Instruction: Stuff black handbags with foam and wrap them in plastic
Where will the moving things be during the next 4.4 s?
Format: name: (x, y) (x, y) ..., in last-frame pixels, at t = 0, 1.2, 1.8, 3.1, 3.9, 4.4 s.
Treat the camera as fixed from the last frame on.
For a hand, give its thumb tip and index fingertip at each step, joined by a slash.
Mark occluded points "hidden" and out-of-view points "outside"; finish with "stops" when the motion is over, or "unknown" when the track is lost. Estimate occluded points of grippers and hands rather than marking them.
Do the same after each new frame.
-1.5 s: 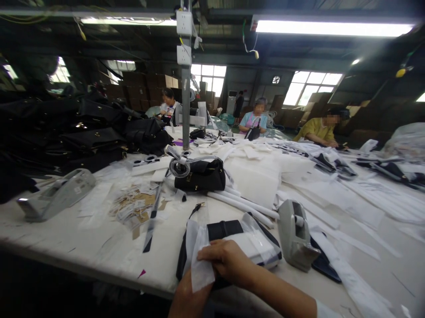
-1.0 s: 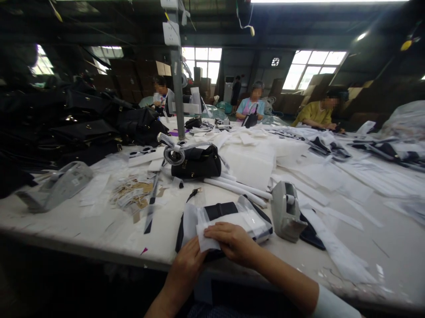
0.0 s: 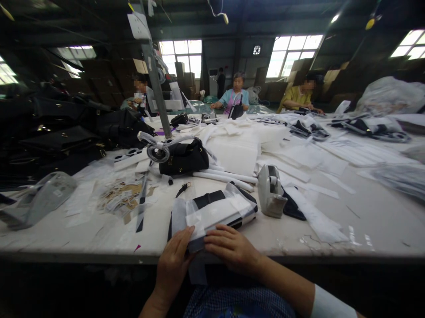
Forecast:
translucent white wrapping strip: (194, 243) (203, 272) (203, 274) (197, 241) (191, 228) (191, 223)
left hand: (194, 246)/(193, 230) (194, 244)/(199, 227) (194, 244)/(201, 229) (189, 249)/(198, 235) (192, 236)/(193, 238) (189, 230)/(192, 235)
right hand: (217, 253)/(206, 249) (216, 285)/(208, 285) (216, 282)/(206, 281) (206, 241)/(198, 244) (199, 222)/(197, 225) (199, 219)/(201, 222)

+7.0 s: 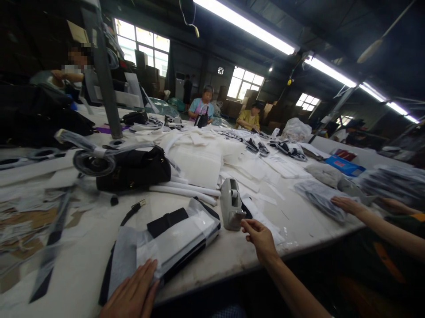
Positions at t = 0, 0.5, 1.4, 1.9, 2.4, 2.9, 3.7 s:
black handbag wrapped in white foam: hidden (164, 242) (171, 247) (170, 250) (169, 243) (166, 248) (169, 241)
translucent white wrapping strip: hidden (128, 256) (138, 260) (135, 262) (137, 256) stops
right hand: (241, 221)/(242, 222) (215, 244)/(214, 244) (151, 255)/(151, 259) (142, 264)/(147, 249) (144, 241)/(146, 228) (148, 256)/(149, 238) (206, 209)/(206, 207)

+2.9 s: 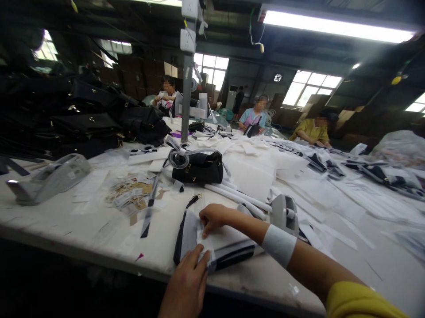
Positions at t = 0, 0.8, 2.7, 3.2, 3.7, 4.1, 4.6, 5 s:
black handbag wrapped in white foam: (218, 240) (217, 235) (117, 153) (129, 164) stops
black handbag with gold clasp and coiled strap: (197, 167) (197, 167) (197, 167) (197, 167) (200, 167) (198, 163) (213, 226) (227, 247)
left hand: (199, 270)/(211, 252) (186, 233)/(176, 223) (102, 152)/(105, 154) (187, 175)/(185, 168) (209, 157)/(208, 154) (205, 158)/(203, 153) (243, 185)/(230, 186) (256, 213)/(251, 207)
right hand: (204, 241)/(205, 227) (257, 219)/(256, 218) unknown

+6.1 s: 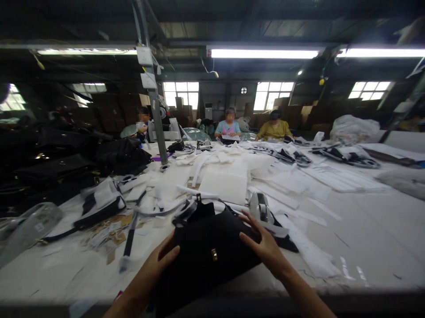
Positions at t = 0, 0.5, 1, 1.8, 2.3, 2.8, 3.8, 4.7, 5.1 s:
black handbag with gold clasp and coiled strap: (209, 256) (201, 260) (208, 259) (205, 256) (206, 252) (208, 256) stops
left hand: (177, 245)/(177, 229) (170, 281)/(164, 253) (168, 268)/(192, 253) (169, 206)/(167, 205) (229, 297)/(261, 298) (233, 242)/(238, 234) (235, 244)/(237, 235) (237, 238)/(232, 239) (236, 246)/(234, 242)
right hand: (242, 233)/(244, 212) (246, 243)/(250, 224) (238, 231)/(238, 215) (235, 223)/(230, 224) (239, 218)/(231, 225) (245, 222)/(235, 224) (247, 223)/(239, 215) (245, 226)/(239, 217) (244, 228)/(237, 221)

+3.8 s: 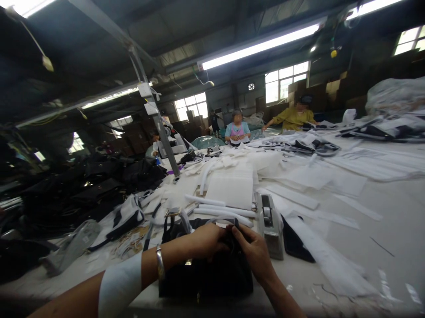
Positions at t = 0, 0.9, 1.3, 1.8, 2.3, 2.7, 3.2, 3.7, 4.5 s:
left hand: (226, 251)/(231, 242) (228, 245)/(226, 246) (229, 254)/(228, 249) (230, 249)/(229, 248) (224, 253)/(229, 245) (228, 250)/(229, 249) (227, 249)/(228, 233) (226, 256)/(227, 253) (225, 255)/(222, 259)
right hand: (232, 229)/(229, 220) (231, 232)/(229, 223) (231, 234)/(228, 227) (231, 237)/(231, 228) (233, 237)/(233, 227) (234, 237)/(237, 226) (235, 235)/(237, 226) (236, 234)/(236, 227) (240, 235)/(239, 227)

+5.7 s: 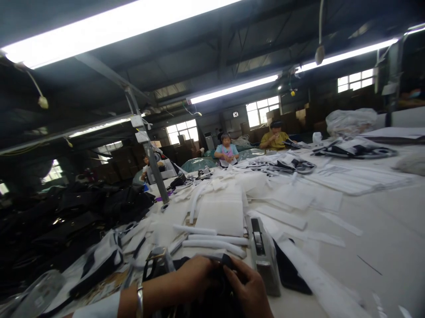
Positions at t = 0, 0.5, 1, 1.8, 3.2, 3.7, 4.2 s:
black handbag with gold clasp and coiled strap: (196, 292) (210, 275) (217, 273) (220, 281) (192, 316) (191, 312) (191, 310)
left hand: (215, 287)/(226, 281) (213, 299)/(223, 298) (218, 286)/(236, 280) (217, 283)/(220, 290) (211, 290)/(210, 298) (208, 288)/(212, 290) (208, 284)/(213, 284)

